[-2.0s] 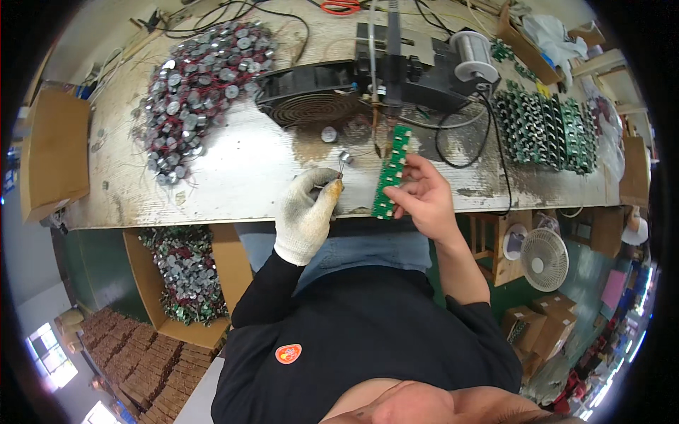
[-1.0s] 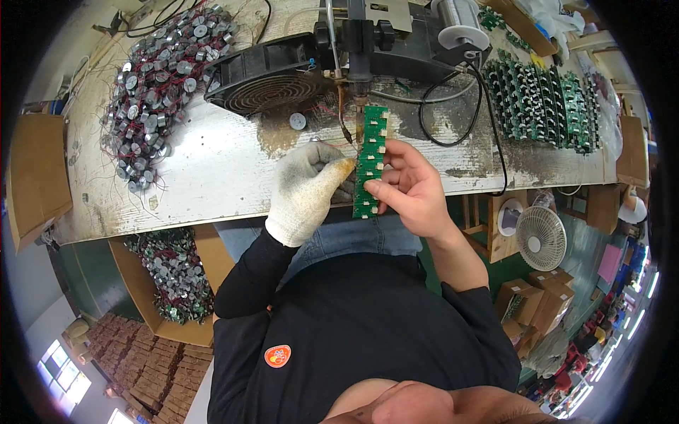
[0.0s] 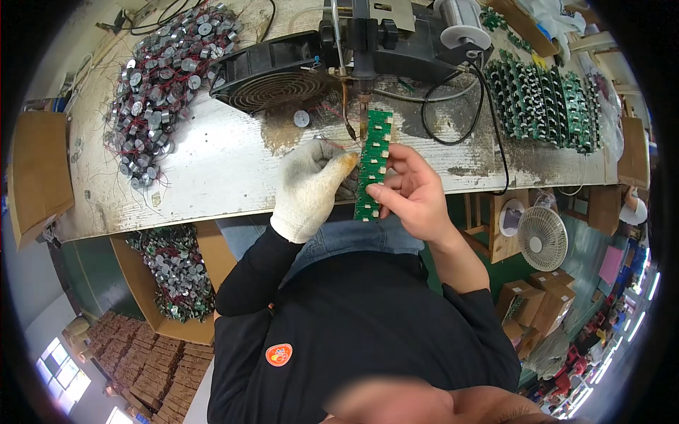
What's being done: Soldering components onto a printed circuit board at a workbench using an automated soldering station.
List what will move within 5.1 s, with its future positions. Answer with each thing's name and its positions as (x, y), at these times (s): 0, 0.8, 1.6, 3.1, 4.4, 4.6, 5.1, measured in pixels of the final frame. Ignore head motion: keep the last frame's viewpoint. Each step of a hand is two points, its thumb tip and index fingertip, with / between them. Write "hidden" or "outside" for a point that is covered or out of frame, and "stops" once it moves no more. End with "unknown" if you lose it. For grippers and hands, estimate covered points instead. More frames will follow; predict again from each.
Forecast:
green circuit board strip: (373, 165) (373, 164) (387, 152) (382, 154) (376, 150) stops
left hand: (350, 158)/(348, 163) (347, 165)/(340, 153) (226, 89)/(211, 93) (232, 149)/(237, 134) (339, 159)/(343, 161) (339, 157)/(343, 160) (342, 153)/(348, 154)
right hand: (375, 191)/(378, 151) (374, 190)/(378, 150) (387, 168)/(392, 135) (383, 172)/(388, 137) unknown

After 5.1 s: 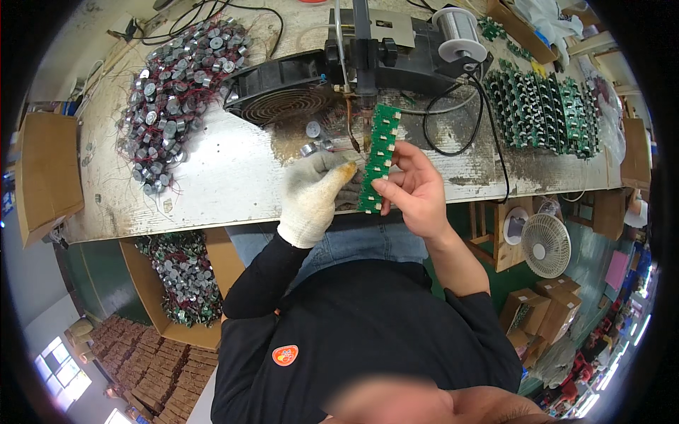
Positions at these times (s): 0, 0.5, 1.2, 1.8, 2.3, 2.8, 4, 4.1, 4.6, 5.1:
green circuit board strip: (379, 159) (379, 161) (378, 164) (378, 165) (380, 159) (380, 160) (392, 148) stops
left hand: (348, 164)/(354, 165) (350, 171)/(352, 173) (349, 170)/(352, 171) (351, 171)/(355, 173) (352, 163)/(356, 170) (352, 164)/(356, 170) (223, 77)/(209, 80) (224, 67)/(205, 75) (210, 64)/(204, 66) (182, 126)/(186, 117)

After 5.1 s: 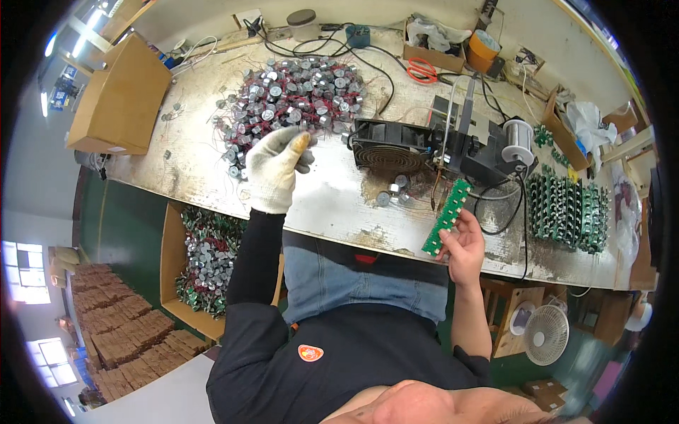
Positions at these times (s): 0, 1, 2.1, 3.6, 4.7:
left hand: (304, 136)/(305, 131) (412, 231)/(410, 226) (415, 229)/(411, 231) (415, 221)/(412, 224) (332, 111)/(322, 114)
right hand: (444, 232)/(454, 209) (431, 244)/(448, 207) (432, 242)/(450, 206) (431, 245)/(450, 208) (436, 235)/(455, 204)

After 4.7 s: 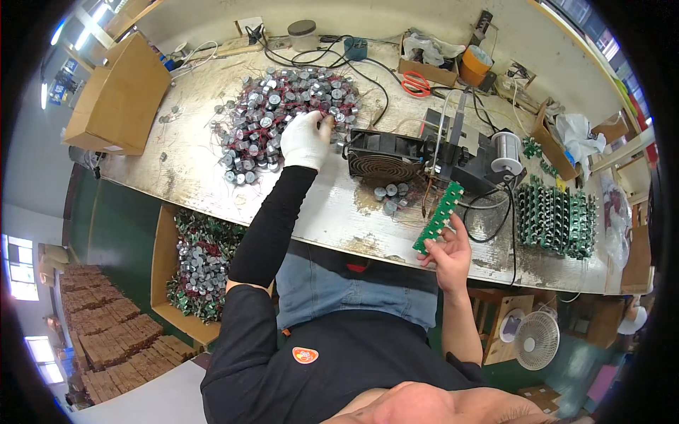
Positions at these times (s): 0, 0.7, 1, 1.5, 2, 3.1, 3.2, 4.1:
left hand: (330, 120)/(321, 122) (335, 190)/(335, 181) (366, 214)/(366, 208) (404, 233)/(402, 235) (410, 228)/(406, 231) (413, 232)/(407, 233) (413, 232)/(407, 234) (393, 242)/(392, 220)

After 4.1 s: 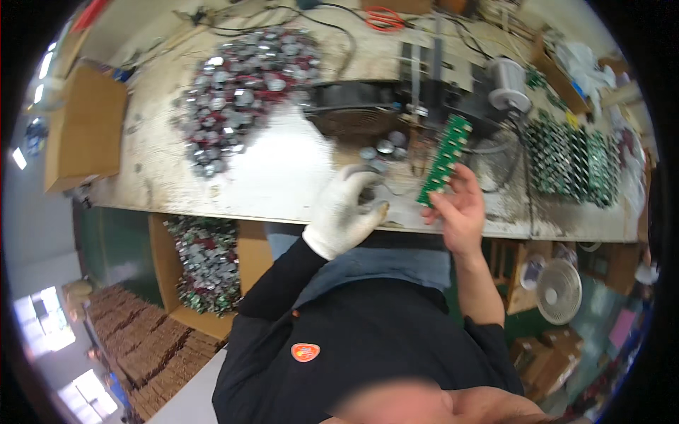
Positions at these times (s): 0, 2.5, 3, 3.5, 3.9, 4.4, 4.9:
left hand: (384, 207)/(378, 182) (327, 176)/(331, 170) (393, 194)/(394, 193) (395, 186)/(398, 187) (395, 183)/(399, 182) (394, 185)/(397, 184) (398, 195)/(397, 195)

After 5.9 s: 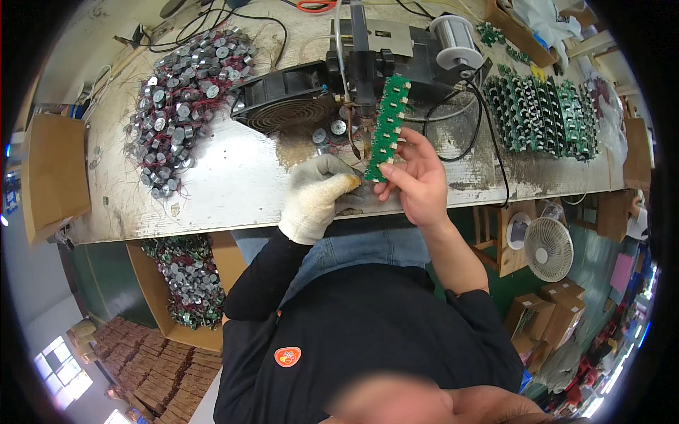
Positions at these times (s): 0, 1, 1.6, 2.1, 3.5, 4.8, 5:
green circuit board strip: (388, 128) (317, 258) (192, 178) (185, 177) (180, 168) (164, 209) (142, 272)
left hand: (351, 176)/(352, 178) (340, 277)/(329, 249) (198, 176)/(210, 158) (191, 184)/(195, 161) (165, 187)/(171, 166) (168, 204)/(171, 202) (146, 263)/(149, 262)
right hand: (386, 169)/(393, 129) (378, 228)/(366, 230) (221, 140)/(213, 158) (210, 140)/(203, 159) (183, 160)/(197, 140) (223, 221)/(219, 165) (235, 242)/(222, 202)

